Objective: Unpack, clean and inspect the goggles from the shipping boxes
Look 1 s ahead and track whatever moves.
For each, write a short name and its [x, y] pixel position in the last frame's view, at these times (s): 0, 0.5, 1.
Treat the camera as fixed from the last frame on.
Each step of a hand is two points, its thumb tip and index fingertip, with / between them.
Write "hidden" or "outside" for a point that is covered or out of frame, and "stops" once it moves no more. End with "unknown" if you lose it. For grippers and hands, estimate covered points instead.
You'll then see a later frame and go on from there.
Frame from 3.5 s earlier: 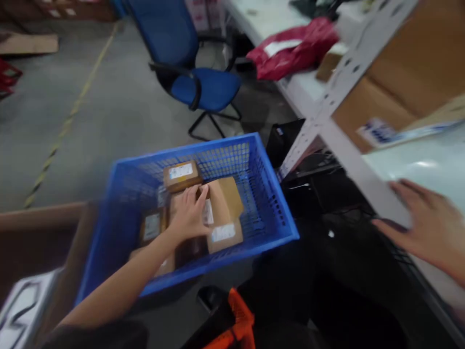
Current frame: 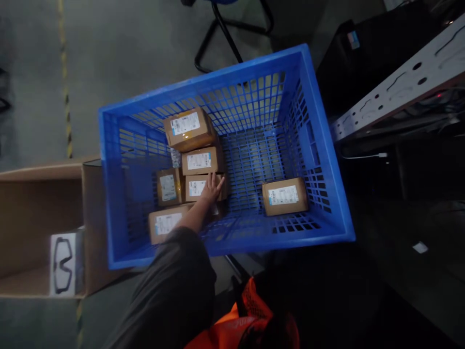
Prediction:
cardboard box with yellow tape: [205, 187] [277, 199] hidden
left hand: [224, 196]/[223, 179] [270, 221]/[267, 181] unknown

